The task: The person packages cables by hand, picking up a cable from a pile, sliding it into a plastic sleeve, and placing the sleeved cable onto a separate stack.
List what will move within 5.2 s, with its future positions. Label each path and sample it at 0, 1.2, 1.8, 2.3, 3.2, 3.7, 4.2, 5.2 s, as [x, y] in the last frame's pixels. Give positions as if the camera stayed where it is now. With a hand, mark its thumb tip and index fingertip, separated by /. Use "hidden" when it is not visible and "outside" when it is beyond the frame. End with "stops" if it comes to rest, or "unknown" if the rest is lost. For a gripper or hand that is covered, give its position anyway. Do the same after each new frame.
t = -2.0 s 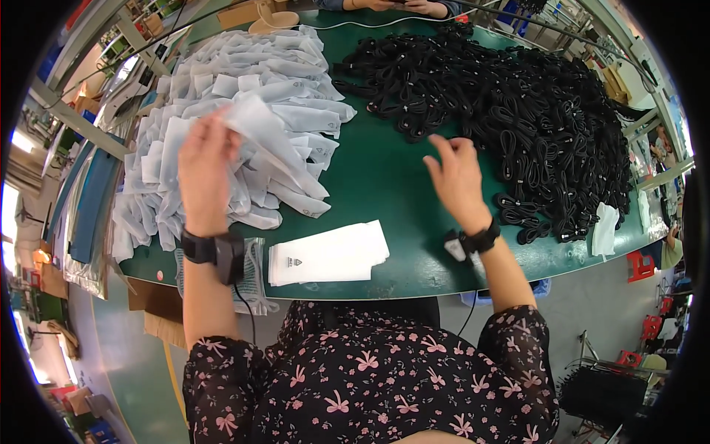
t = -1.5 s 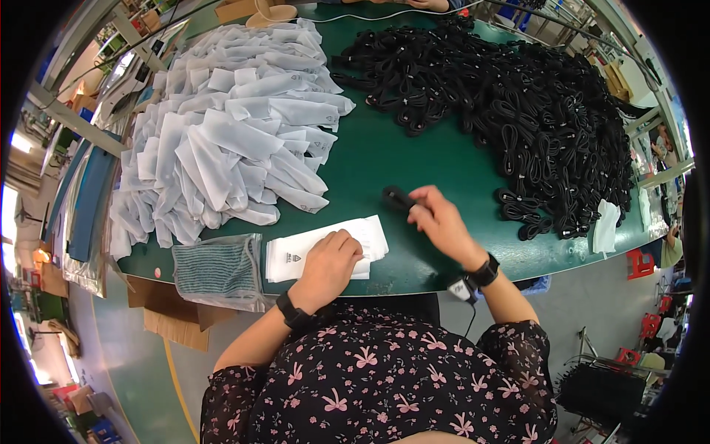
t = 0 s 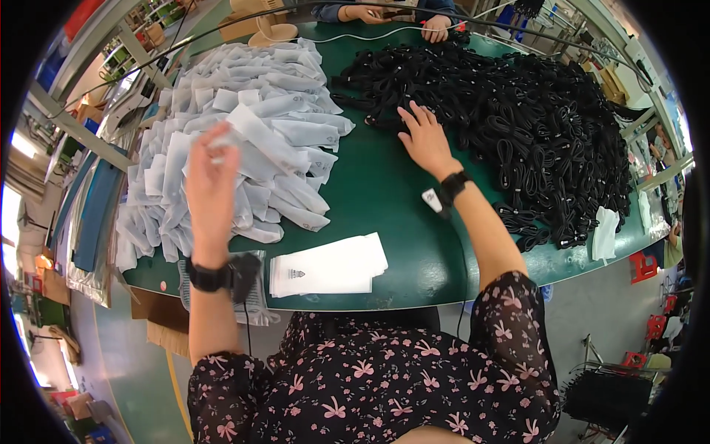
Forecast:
white plastic sleeve: [266, 139] [291, 153] stops
coiled black cable: hidden [384, 264] [378, 278] [387, 275] hidden hidden hidden hidden
white plastic sleeve: hidden [333, 265] [316, 260] [323, 256] [206, 125] [212, 133] stops
coiled black cable: hidden [412, 152] [412, 152] [412, 152] [417, 154] [390, 230] [372, 270] [360, 237]
white plastic sleeve: hidden hidden hidden hidden hidden [313, 270] [329, 272] [344, 241]
left hand: [252, 159]/[251, 143] [345, 265]/[342, 263] [345, 266]/[341, 262] [353, 271]/[352, 269] [182, 136]/[182, 129] [353, 275]/[350, 270] [346, 267]/[343, 263] [347, 227]/[346, 228]
right hand: [404, 128]/[404, 111] [408, 276]/[391, 257] [408, 287]/[383, 277] [390, 273]/[382, 262] [415, 169]/[417, 156] [400, 239]/[393, 221] [392, 275]/[380, 263] [364, 248]/[365, 227]

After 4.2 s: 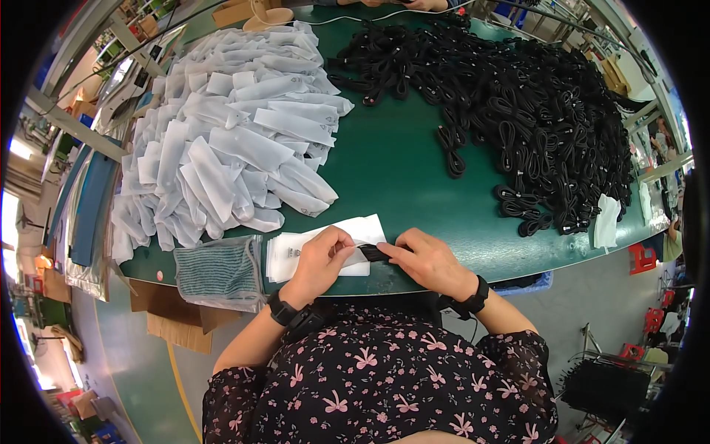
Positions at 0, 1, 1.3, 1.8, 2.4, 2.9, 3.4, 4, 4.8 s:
coiled black cable: [377, 252] [366, 217] hidden hidden hidden hidden hidden hidden hidden
white plastic sleeve: [333, 253] [350, 221] [267, 117] [263, 104] stops
coiled black cable: [450, 152] [450, 152] [434, 168] [413, 187] [389, 255] [378, 233] hidden hidden hidden
white plastic sleeve: hidden hidden hidden [319, 250] [332, 251] [359, 231] [285, 117] [309, 134] [309, 134]
coiled black cable: hidden hidden hidden [456, 126] [456, 126] [456, 126] [453, 129] [388, 246] [384, 236]
white plastic sleeve: hidden hidden hidden hidden hidden hidden hidden [336, 252] [349, 237]
left hand: [349, 249]/[346, 245] [352, 206]/[351, 208] [222, 105]/[228, 95] [363, 254]/[361, 246] [354, 250]/[352, 245] [357, 231]/[351, 228] [315, 208]/[314, 191] [349, 250]/[346, 246] [353, 237]/[352, 233]
right hand: [397, 259]/[385, 246] [370, 229]/[371, 208] [412, 166]/[416, 142] [426, 196]/[426, 182] [399, 259]/[392, 248] [371, 243]/[369, 222] [449, 144]/[453, 127] [399, 254]/[395, 239] [380, 239]/[381, 227]

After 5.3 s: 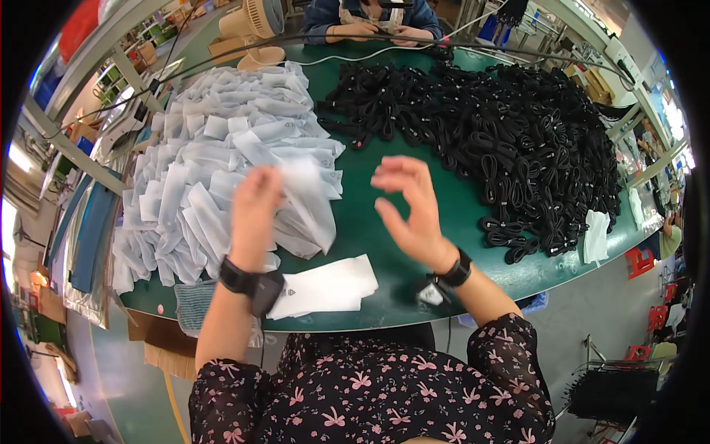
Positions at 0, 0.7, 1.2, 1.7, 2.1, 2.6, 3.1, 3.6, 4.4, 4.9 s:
bunch of coiled black cables: [374, 103] [362, 105] [361, 116] [395, 180] [402, 183] stops
coiled black cable: hidden hidden hidden [397, 229] [397, 246] [383, 269] [389, 295] hidden hidden hidden
white plastic sleeve: hidden hidden hidden hidden [328, 282] [329, 281] [328, 277] [346, 249] [270, 186] [270, 186]
left hand: [276, 180]/[281, 178] [323, 323]/[320, 282] [323, 323]/[320, 284] [327, 316]/[319, 269] [342, 299]/[336, 271] [350, 280]/[346, 276] [359, 291]/[359, 290] [329, 240]/[334, 237] [351, 285]/[346, 278] [352, 278]/[349, 274]
right hand: [379, 202]/[378, 183] [340, 101]/[347, 72] [341, 120]/[347, 107] [374, 181]/[375, 163] [411, 254]/[410, 238] [395, 284]/[392, 274] [384, 288]/[376, 296] [374, 264]/[374, 248] [384, 274]/[386, 259] [380, 282]/[386, 257]

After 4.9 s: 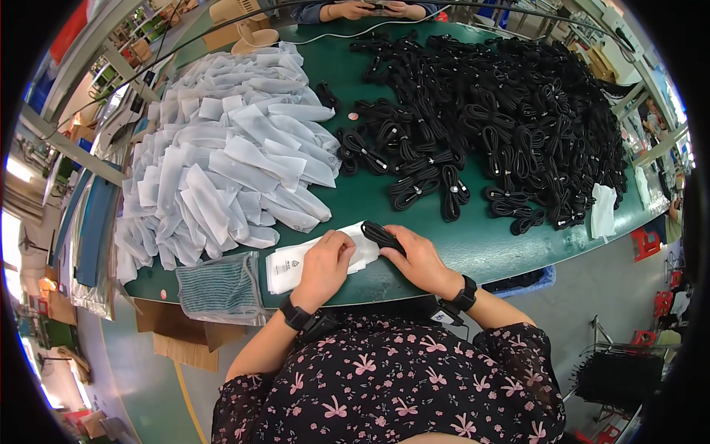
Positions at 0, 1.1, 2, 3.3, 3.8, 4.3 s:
coiled black cable: [383, 238] [364, 227] hidden hidden hidden hidden
white plastic sleeve: [327, 253] [338, 230] [304, 184] [263, 161] [263, 161] hidden
white plastic sleeve: hidden hidden hidden [322, 262] [341, 246] [247, 148]
left hand: [352, 250]/[348, 247] [341, 218]/[336, 216] [298, 141]/[311, 145] [341, 255]/[337, 251] [336, 236]/[332, 234] [243, 173]/[236, 161]
right hand: [381, 253]/[385, 228] [360, 238]/[357, 209] [310, 168]/[305, 155] [385, 261]/[364, 246] [369, 251]/[357, 240] [412, 199]/[416, 183]

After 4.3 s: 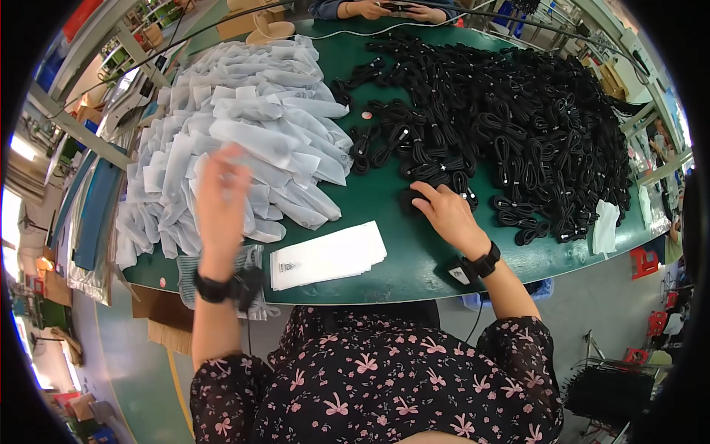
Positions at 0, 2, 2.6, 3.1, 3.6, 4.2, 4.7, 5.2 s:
coiled black cable: [416, 200] [360, 246] hidden hidden hidden hidden hidden hidden
white plastic sleeve: [327, 256] [341, 246] [255, 154] [253, 200] stops
coiled black cable: hidden [441, 213] [441, 205] [386, 243] [377, 266] [371, 247] hidden hidden
white plastic sleeve: hidden hidden [327, 256] [327, 258] [326, 265] [344, 243] [259, 158] [262, 168]
coiled black cable: hidden hidden hidden [454, 202] [454, 202] [454, 202] [426, 219] [397, 237]
left hand: [248, 168]/[242, 155] [336, 235]/[333, 230] [250, 175]/[246, 160] [350, 257]/[347, 252] [349, 258]/[347, 256] [331, 235]/[329, 233] [233, 166]/[224, 142] [349, 268]/[347, 258]
right hand: [417, 202]/[422, 186] [370, 253]/[367, 246] [434, 220]/[442, 205] [403, 250]/[396, 235] [388, 268]/[379, 258] [359, 256]/[364, 241] [439, 210]/[453, 201] [420, 245]/[415, 238]

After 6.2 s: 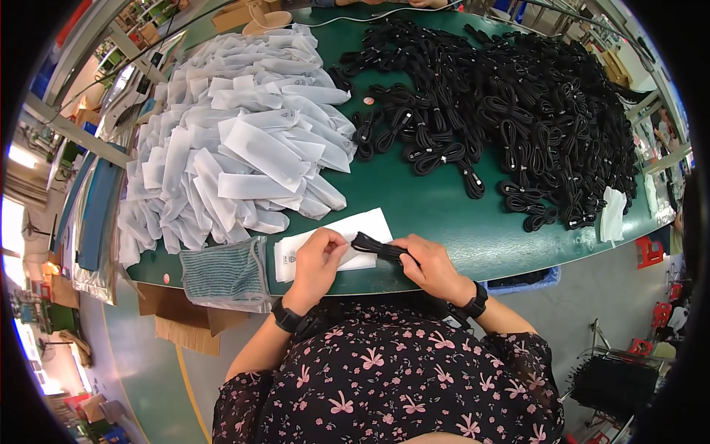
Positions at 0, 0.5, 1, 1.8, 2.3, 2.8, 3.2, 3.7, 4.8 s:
coiled black cable: [380, 249] [380, 248] [293, 119] hidden hidden hidden hidden hidden hidden
white plastic sleeve: [330, 253] [344, 247] [292, 162] [238, 109] [238, 109] [238, 109] [238, 109] [238, 109] hidden
coiled black cable: hidden hidden hidden [407, 148] [398, 221] [394, 252] [396, 262] [387, 254] hidden
white plastic sleeve: hidden hidden [335, 243] [335, 243] [326, 248] [328, 251] [327, 256] [353, 252] [243, 125]
coiled black cable: hidden hidden hidden hidden [400, 164] [400, 164] [400, 164] [400, 164] [389, 189]
left hand: [345, 249]/[342, 246] [354, 246]/[353, 242] [278, 136]/[282, 133] [258, 153]/[260, 143] [363, 247]/[360, 242] [358, 248]/[358, 246] [360, 259]/[363, 256] [356, 245]/[354, 239] [360, 244]/[359, 235]
right hand: [402, 256]/[394, 245] [389, 252]/[379, 237] [367, 151]/[360, 127] [404, 163]/[411, 153] [406, 231]/[406, 210] [402, 255]/[396, 245] [397, 251]/[392, 263] [386, 255]/[384, 243] [405, 199]/[401, 187]

